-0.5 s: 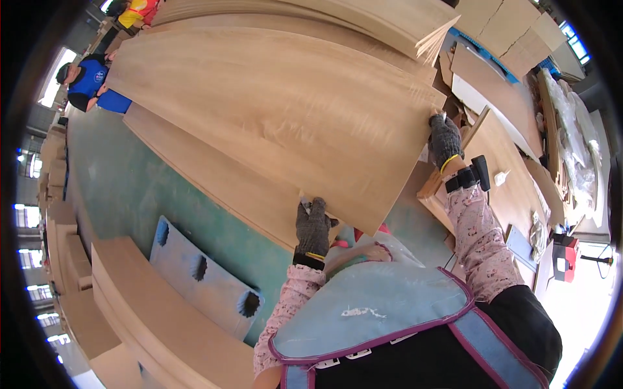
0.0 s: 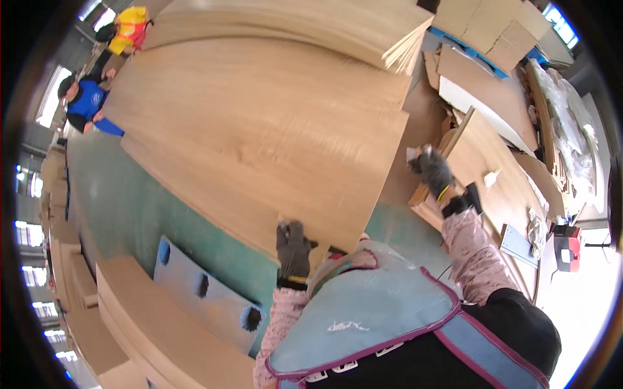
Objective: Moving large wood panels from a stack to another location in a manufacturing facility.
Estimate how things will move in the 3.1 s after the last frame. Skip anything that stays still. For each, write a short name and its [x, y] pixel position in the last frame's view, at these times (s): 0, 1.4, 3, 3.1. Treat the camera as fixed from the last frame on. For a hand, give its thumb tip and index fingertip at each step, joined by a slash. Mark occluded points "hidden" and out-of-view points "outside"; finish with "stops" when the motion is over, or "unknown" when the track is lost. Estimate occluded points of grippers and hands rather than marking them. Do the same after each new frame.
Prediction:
large light-brown wood panel: [248, 146] [246, 144] [177, 219] [175, 226]
left hand: [301, 220]/[299, 221] [353, 255]/[334, 242] [261, 327]/[246, 319] [259, 329]/[245, 320]
right hand: [422, 150]/[421, 154] [415, 107]/[414, 115] [338, 181]/[343, 181] [335, 183]/[340, 183]

